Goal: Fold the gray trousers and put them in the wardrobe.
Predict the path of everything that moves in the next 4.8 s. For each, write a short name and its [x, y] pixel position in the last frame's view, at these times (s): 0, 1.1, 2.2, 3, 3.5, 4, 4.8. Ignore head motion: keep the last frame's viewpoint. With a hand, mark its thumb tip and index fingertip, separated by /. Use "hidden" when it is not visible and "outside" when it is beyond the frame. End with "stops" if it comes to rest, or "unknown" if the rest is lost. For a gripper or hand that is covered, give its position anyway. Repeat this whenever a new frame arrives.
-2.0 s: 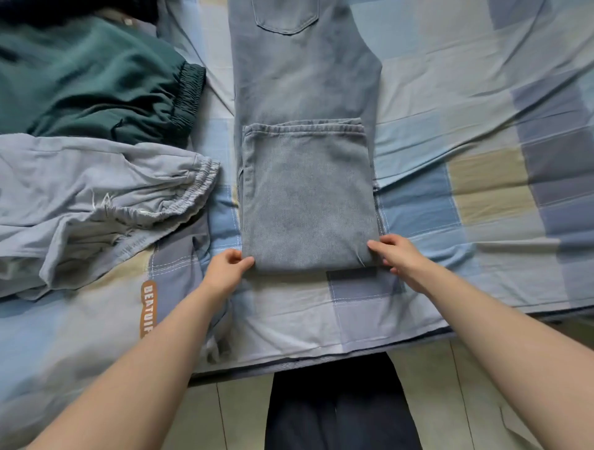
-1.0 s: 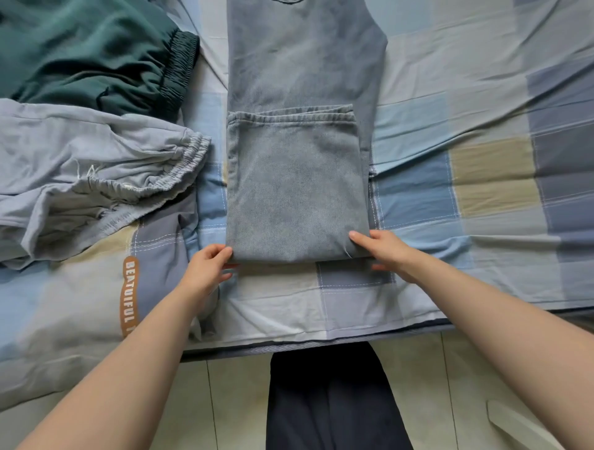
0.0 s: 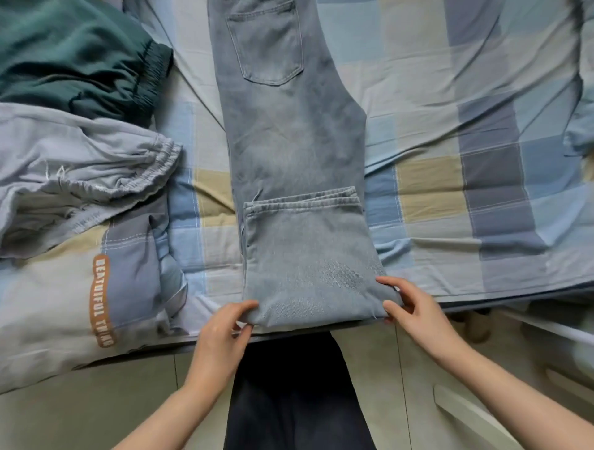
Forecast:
gray denim trousers: [299, 165] [284, 105] [297, 161] [296, 173] [295, 155] [306, 152] [295, 160]
left hand: [245, 332]/[256, 308] [250, 176]/[247, 164] [254, 154]/[234, 123] [338, 260]/[357, 257] [339, 189]/[355, 181] [329, 154]/[341, 156] [271, 240]/[268, 230]
right hand: [386, 304]/[378, 279] [343, 159]/[342, 157] [369, 151]/[368, 153] [340, 189]/[349, 191] [349, 170]/[338, 195] [357, 219]/[343, 215] [355, 225]/[352, 231]

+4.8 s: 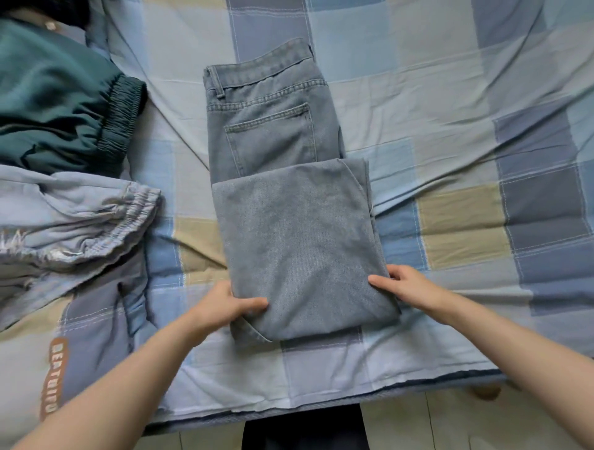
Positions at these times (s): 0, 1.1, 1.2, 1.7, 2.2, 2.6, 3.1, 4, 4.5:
gray denim trousers: [292, 199] [292, 224] [295, 244] [293, 375] [295, 238] [296, 240] [332, 325] hidden hidden
left hand: [264, 301]/[262, 286] [250, 334]/[245, 328] [249, 359]/[243, 346] [169, 448]/[206, 402] [254, 265]/[231, 261] [238, 253]/[227, 258] [171, 308]/[172, 319] unknown
right hand: [368, 278]/[365, 282] [372, 305]/[384, 312] [380, 328]/[389, 320] [419, 365]/[424, 391] [348, 245]/[355, 253] [349, 246]/[363, 248] [480, 320]/[486, 294] unknown

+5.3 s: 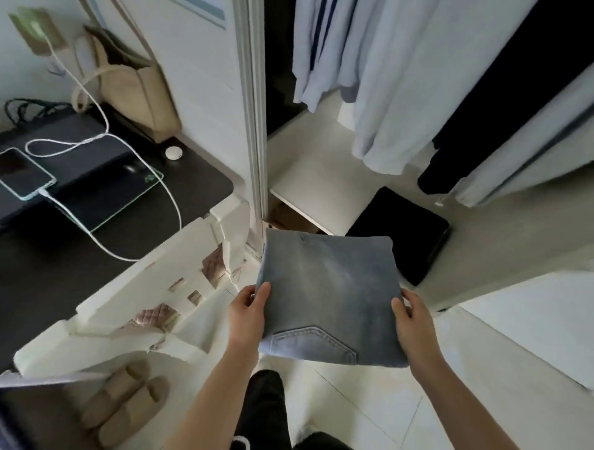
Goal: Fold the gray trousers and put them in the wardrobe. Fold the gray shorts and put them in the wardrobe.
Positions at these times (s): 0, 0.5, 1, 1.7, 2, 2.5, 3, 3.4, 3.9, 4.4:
gray denim trousers: [330, 297] [389, 223] [395, 225] [399, 229] [396, 232] [396, 232] [396, 232] [396, 232] hidden hidden
left hand: [265, 281]/[272, 286] [346, 193]/[347, 200] [357, 230]/[358, 203] [347, 245]/[363, 220] [332, 243]/[353, 226] [333, 247]/[338, 241] [281, 322]/[284, 307] outside outside outside
right hand: [397, 297]/[396, 286] [448, 228]/[449, 234] [405, 262]/[422, 233] [404, 276]/[415, 245] [406, 281]/[418, 259] [375, 272]/[382, 250] [332, 293]/[324, 271] outside/[214, 441] outside unknown

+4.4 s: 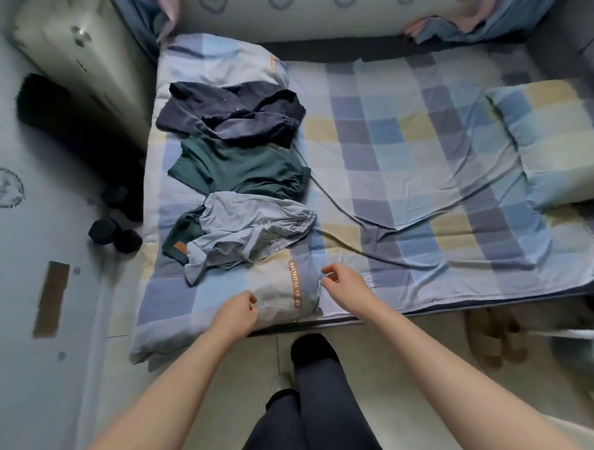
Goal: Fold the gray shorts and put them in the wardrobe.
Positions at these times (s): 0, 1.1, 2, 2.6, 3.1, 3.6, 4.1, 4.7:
light gray drawstring shorts: [246, 229] [246, 229] [268, 253] [437, 264] [578, 286] [574, 238] [558, 173] [540, 217]
left hand: [252, 309]/[253, 302] [257, 249]/[255, 239] [272, 241]/[286, 243] [375, 202]/[370, 190] [516, 219]/[493, 200] [499, 144]/[500, 131] [469, 93]/[461, 88] [452, 198]/[438, 188]
right hand: [324, 278]/[322, 271] [276, 230]/[274, 238] [314, 232]/[324, 237] outside outside outside outside outside

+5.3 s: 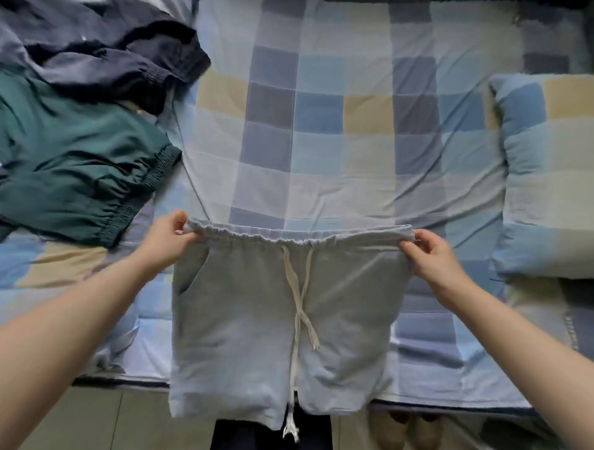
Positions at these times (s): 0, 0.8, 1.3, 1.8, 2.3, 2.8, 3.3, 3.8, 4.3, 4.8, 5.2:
light gray drawstring shorts: [288, 320] [286, 231] [286, 231] [286, 231] [286, 231] [287, 234] [276, 225] [268, 227] [239, 235] [224, 234] [230, 226]
left hand: [199, 237]/[190, 236] [255, 206]/[256, 194] [297, 315]/[290, 314] [296, 322]/[296, 328] [286, 163]/[290, 144] [286, 265]/[297, 241] [340, 255]/[337, 261] [306, 282]/[319, 270] [210, 284]/[220, 281] [176, 286]/[173, 295] [181, 280]/[179, 284]
right hand: [402, 243]/[398, 237] [353, 186]/[358, 180] [298, 244]/[304, 244] [303, 270]/[284, 260] [298, 255]/[292, 244] [376, 265]/[388, 255] [333, 292]/[325, 266] [327, 186]/[329, 193] [282, 141]/[289, 141] [221, 142]/[218, 143] [284, 226]/[291, 224]

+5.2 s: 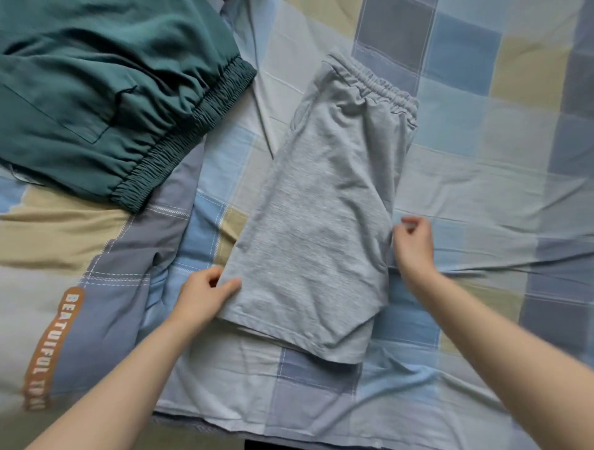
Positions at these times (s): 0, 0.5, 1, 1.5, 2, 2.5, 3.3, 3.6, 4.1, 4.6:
light gray drawstring shorts: [323, 213] [337, 218] [338, 245] [338, 242] [334, 243] [332, 239] [341, 221] [351, 197] [340, 220] [339, 219]
left hand: [239, 280]/[235, 286] [254, 297]/[248, 285] [246, 334]/[245, 328] [350, 370]/[356, 335] [370, 342]/[350, 327] [329, 372]/[324, 375] [264, 284]/[273, 288] [287, 234]/[270, 248] [255, 300]/[248, 299] [271, 255]/[316, 258]
right hand: [397, 226]/[402, 223] [395, 270]/[383, 269] [374, 355]/[360, 341] [413, 314]/[409, 316] [378, 332]/[370, 321] [368, 327]/[341, 313] [369, 293]/[354, 291] [385, 259]/[375, 267] [406, 304]/[404, 294] [390, 274]/[358, 264]

